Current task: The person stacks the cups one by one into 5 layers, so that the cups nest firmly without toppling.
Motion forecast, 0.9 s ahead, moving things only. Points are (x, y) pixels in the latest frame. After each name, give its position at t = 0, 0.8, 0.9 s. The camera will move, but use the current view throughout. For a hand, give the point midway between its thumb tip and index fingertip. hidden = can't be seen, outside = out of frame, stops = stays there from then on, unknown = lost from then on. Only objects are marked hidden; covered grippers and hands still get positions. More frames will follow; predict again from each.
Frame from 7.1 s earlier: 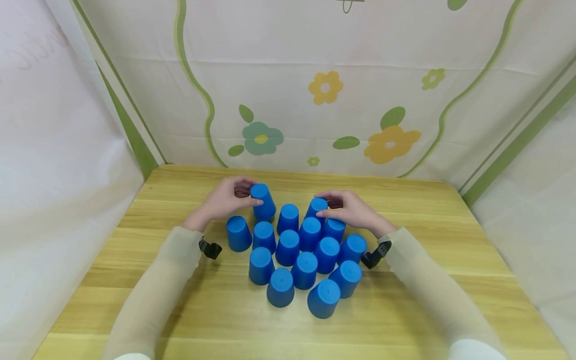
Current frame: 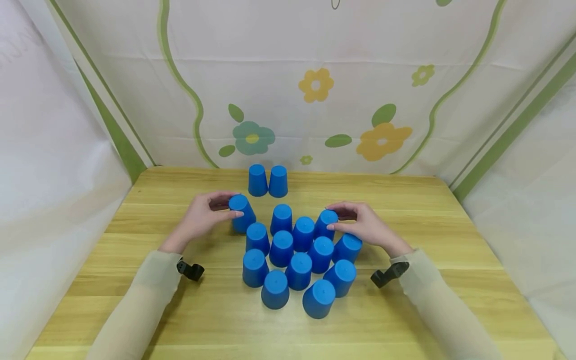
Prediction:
blue plastic cup: (242, 213) (264, 194) (267, 193)
left hand: (238, 204) (260, 183) (265, 182)

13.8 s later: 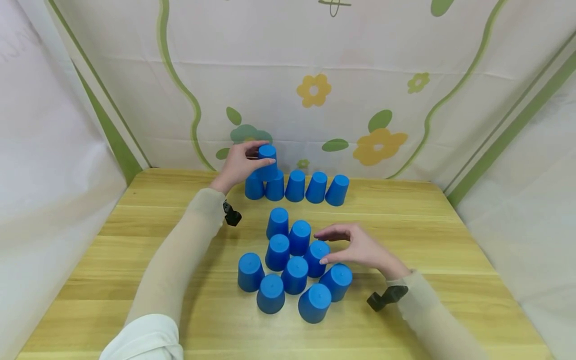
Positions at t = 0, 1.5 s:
blue plastic cup: (317, 258) (337, 206)
right hand: (319, 249) (346, 197)

